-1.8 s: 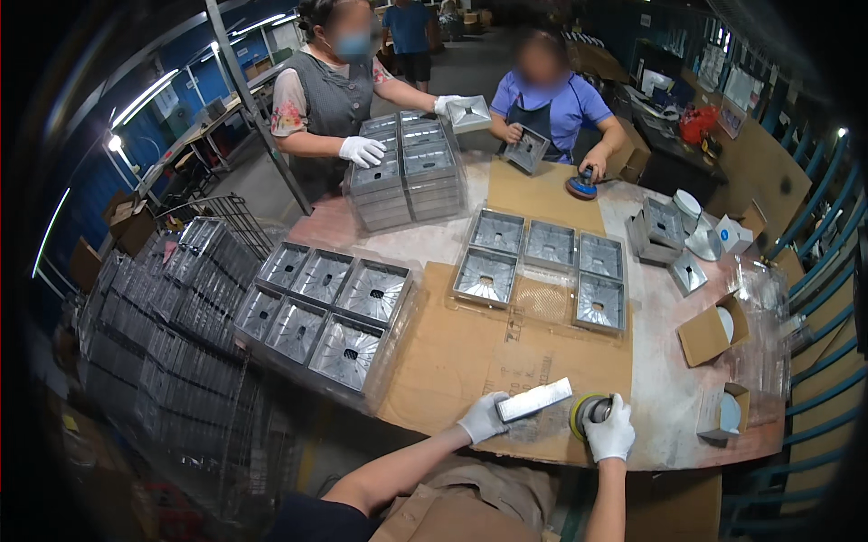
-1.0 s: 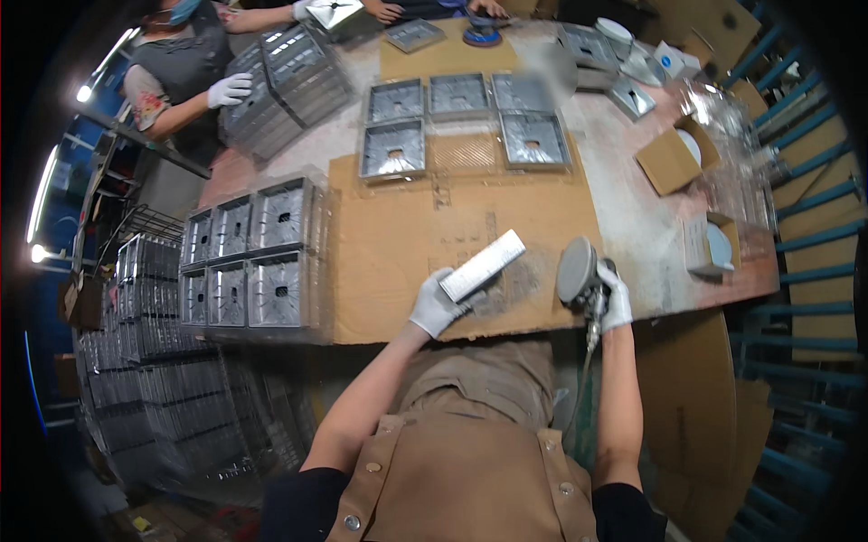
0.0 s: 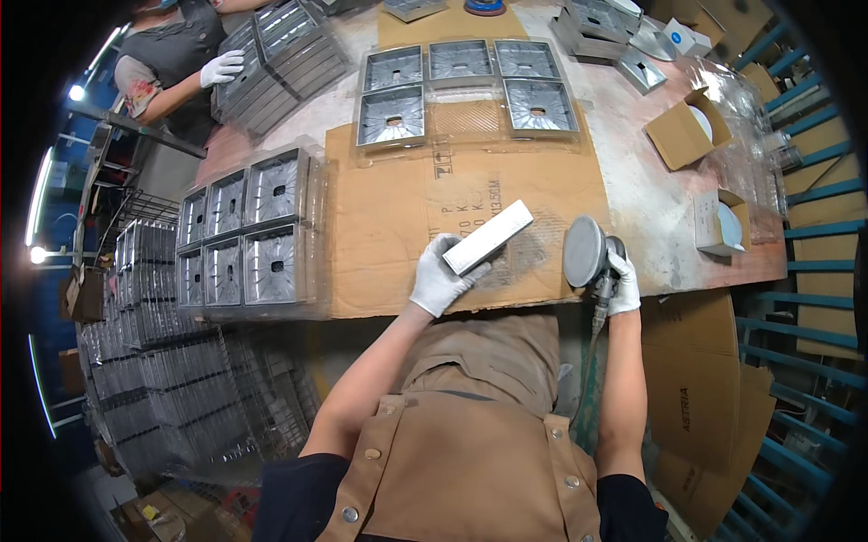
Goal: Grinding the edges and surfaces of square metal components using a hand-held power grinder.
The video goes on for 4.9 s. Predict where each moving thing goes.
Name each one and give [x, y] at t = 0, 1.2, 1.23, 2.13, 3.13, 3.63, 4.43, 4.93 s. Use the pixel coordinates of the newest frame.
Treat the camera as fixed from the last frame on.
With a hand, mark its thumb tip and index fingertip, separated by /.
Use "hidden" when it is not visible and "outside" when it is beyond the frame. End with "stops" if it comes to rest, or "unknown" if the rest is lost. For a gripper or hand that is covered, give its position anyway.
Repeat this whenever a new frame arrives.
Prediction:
square metal component: [488, 237] [457, 201] stops
hand-held grinder with yellow pad: [597, 257] [590, 263] [592, 260] [593, 262] [587, 286] [575, 217] stops
worn grey-blue sanding disc: [582, 252] [578, 256] [579, 254] [577, 259] [497, 245] [538, 203] [725, 223] hidden
left hand: [483, 262]/[465, 241] [575, 239]/[547, 231] [595, 243]/[562, 240] [585, 266]/[570, 264] [452, 246]/[462, 242] [510, 211]/[505, 223] [467, 224]/[454, 201] [464, 229]/[454, 208]
right hand: [611, 253]/[604, 237] [602, 259]/[602, 240] [602, 259]/[602, 241] [594, 268]/[603, 242] [596, 293]/[604, 255] [580, 214]/[611, 183] [716, 234]/[719, 234] [706, 108]/[709, 110]

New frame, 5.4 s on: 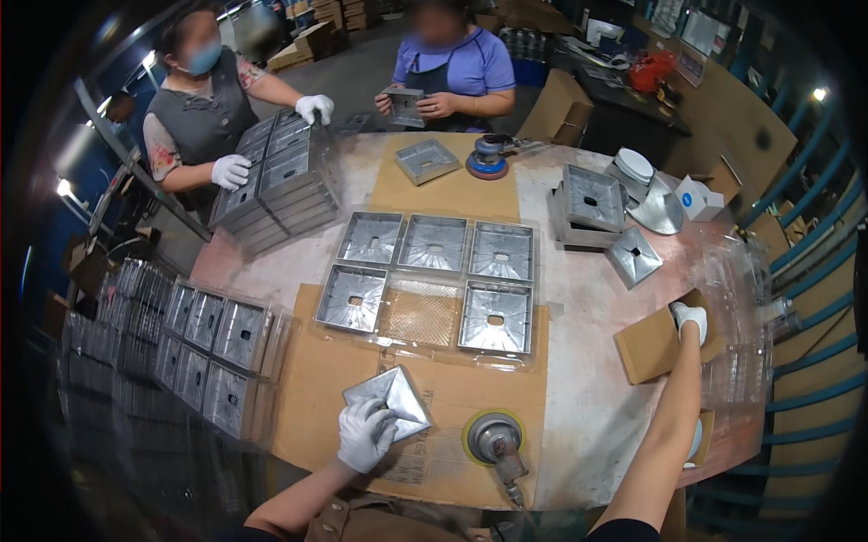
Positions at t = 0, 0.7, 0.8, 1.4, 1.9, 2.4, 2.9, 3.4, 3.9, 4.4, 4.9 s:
hand-held grinder with yellow pad: [495, 442] [495, 442] [495, 442] [495, 442] [495, 442] [495, 442] [495, 442] [495, 442] [490, 437] [500, 442] [500, 459]
light blue sanding disc: hidden hidden hidden hidden [712, 330] [679, 301] [404, 430] [408, 441] [410, 442] [406, 440] [420, 450]
left hand: [394, 426]/[389, 411] [394, 427]/[391, 411] [394, 426]/[391, 411] [397, 424]/[394, 409] [403, 421]/[399, 408] [401, 423]/[394, 401] [393, 430]/[399, 414] [390, 440]/[406, 428] [392, 441]/[406, 428] [386, 433]/[405, 427] [374, 423]/[418, 422]
right hand: [676, 305]/[686, 315] [678, 306]/[687, 314] [677, 305]/[687, 313] [688, 306]/[692, 312] [729, 322]/[731, 324] [696, 322]/[709, 310] [424, 445]/[437, 431] [431, 454]/[449, 440] [485, 442]/[521, 409] [497, 441]/[532, 421] [505, 461]/[524, 437]

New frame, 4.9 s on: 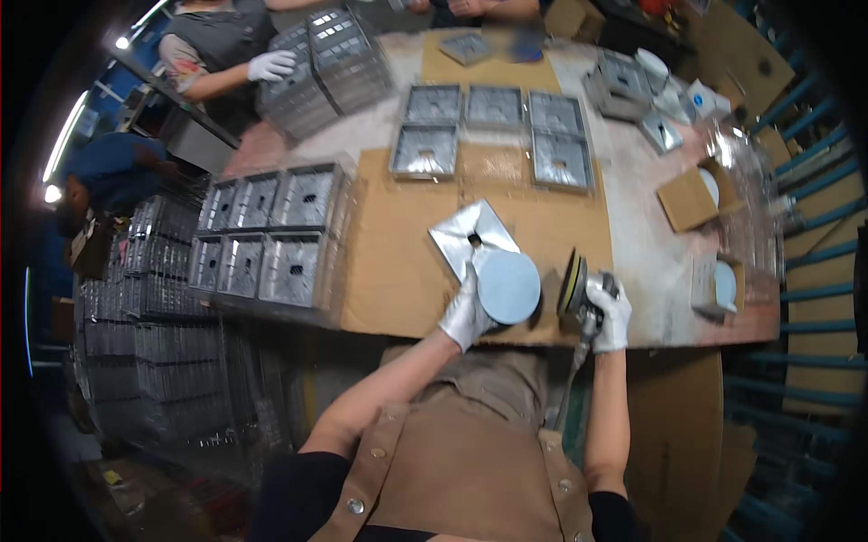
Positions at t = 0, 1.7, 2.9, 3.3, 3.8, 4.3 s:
hand-held grinder with yellow pad: [583, 289] [536, 303] [533, 312] [535, 314] [582, 296] [661, 303]
left hand: [465, 259]/[500, 263] [489, 282]/[520, 291] [503, 291]/[517, 297] [506, 286]/[523, 300] [522, 287]/[538, 293] [502, 302]/[511, 303]
right hand: [590, 289]/[598, 271] [529, 319]/[561, 284] [529, 327]/[556, 294] [530, 327]/[561, 293] [580, 304]/[613, 279] [663, 296]/[687, 287]

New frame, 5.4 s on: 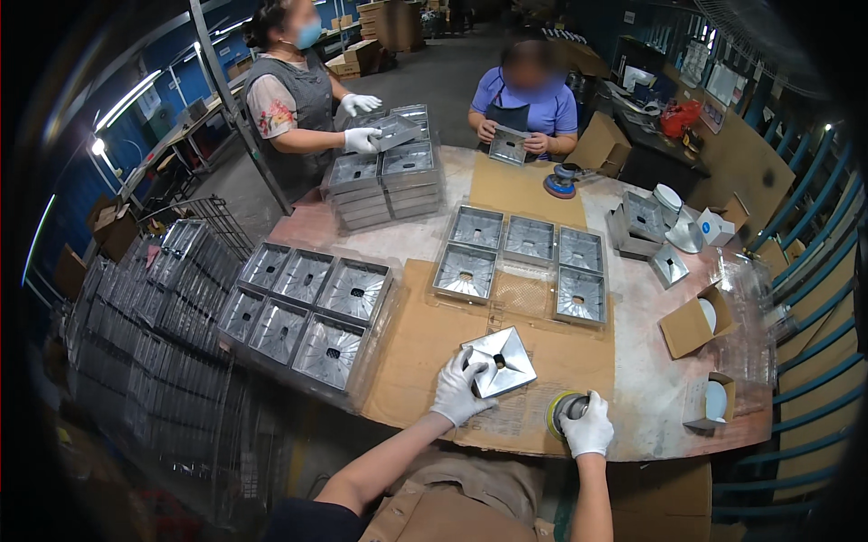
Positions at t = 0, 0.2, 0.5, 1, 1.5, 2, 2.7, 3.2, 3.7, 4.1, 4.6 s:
square metal component: [499, 363] [501, 361] [501, 362] [503, 362] [509, 387] [510, 396] [509, 385] [525, 391] [508, 398] [508, 403] [515, 397]
hand-held grinder with yellow pad: [570, 413] [571, 413] [569, 414] [568, 413] [568, 412] [568, 417] [570, 404] [569, 414] [567, 411] [569, 415] [597, 416]
left hand: [496, 403]/[483, 364] [498, 403]/[487, 367] [496, 401]/[487, 340] [490, 402]/[491, 341] [492, 424]/[504, 366] [492, 436]/[500, 372] [490, 432]/[505, 376] [512, 425]/[515, 388] [480, 359]/[486, 374] [489, 388]/[480, 371] [498, 375]/[499, 367]
right hand: [564, 417]/[592, 393] [565, 416]/[594, 393] [564, 416]/[594, 393] [565, 416]/[593, 394] [565, 415]/[593, 393] [566, 418]/[591, 398] [570, 409]/[596, 386] [565, 416]/[593, 397] [566, 415]/[592, 394] [565, 418]/[593, 397] [594, 418]/[622, 394]

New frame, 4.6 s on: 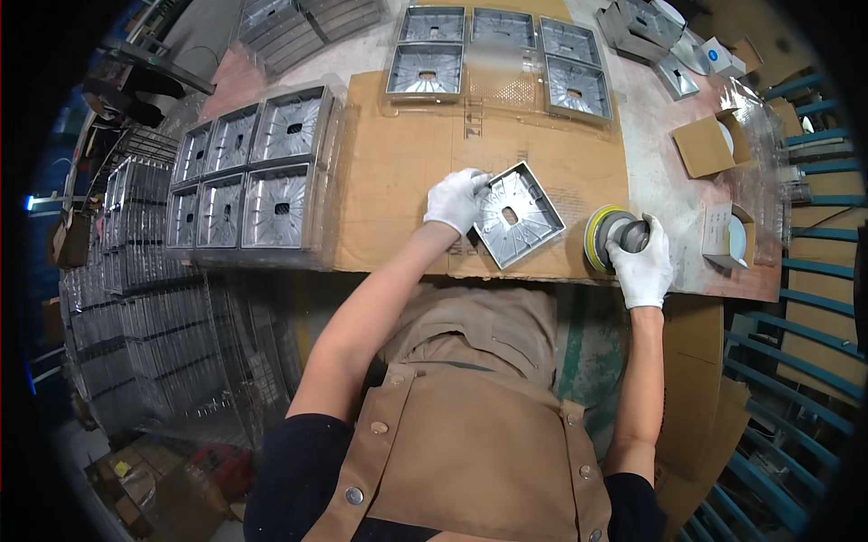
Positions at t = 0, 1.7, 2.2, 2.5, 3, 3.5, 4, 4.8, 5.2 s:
square metal component: [514, 215] [523, 212] [533, 210] [532, 214] [535, 219] [534, 218] [533, 222] stops
hand-held grinder with yellow pad: [617, 238] [588, 255] [540, 262] [604, 219] [612, 256] [545, 272] [602, 233] [555, 278] [568, 255]
left hand: [489, 190]/[488, 180] [495, 200]/[482, 181] [507, 189]/[508, 183] [508, 188]/[508, 181] [526, 186]/[521, 154] [509, 192]/[508, 186] [509, 193]/[509, 186] [508, 203]/[507, 197] [508, 203]/[507, 198]
right hand: [614, 241]/[645, 213] [587, 264]/[613, 220] [549, 284]/[547, 243] [607, 228]/[624, 194] [611, 263]/[639, 225] [554, 296]/[548, 250] [605, 245]/[618, 207] [565, 301]/[563, 254] [575, 277]/[573, 237]

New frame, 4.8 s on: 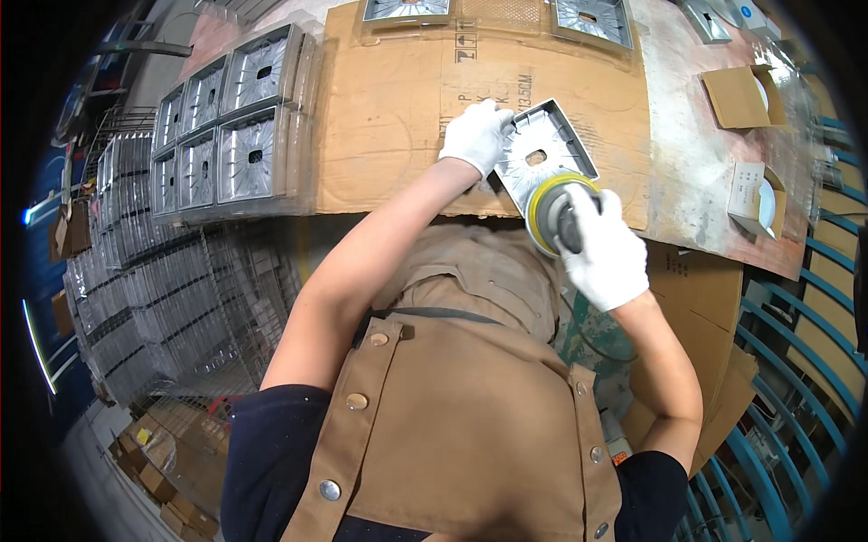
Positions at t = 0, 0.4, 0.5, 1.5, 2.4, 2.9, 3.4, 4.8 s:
square metal component: [542, 153] [536, 155] [537, 163] [564, 138] [539, 166] [535, 157] [505, 176] [536, 171]
hand-held grinder with yellow pad: [562, 215] [578, 190] [605, 175] [624, 185] [624, 189] [630, 155] [540, 157] [591, 124]
left hand: [510, 128]/[510, 122] [510, 128]/[509, 122] [513, 133]/[510, 128] [537, 164]/[527, 142] [513, 186]/[513, 162] [514, 172]/[515, 159] [515, 189]/[516, 164] [522, 193]/[519, 166]
right hand: [572, 243]/[572, 188] [585, 216]/[584, 169] [612, 194]/[619, 148] [618, 192]/[657, 168] [619, 192]/[657, 167] [626, 167]/[667, 108] [552, 181]/[550, 122] [595, 144]/[600, 84]

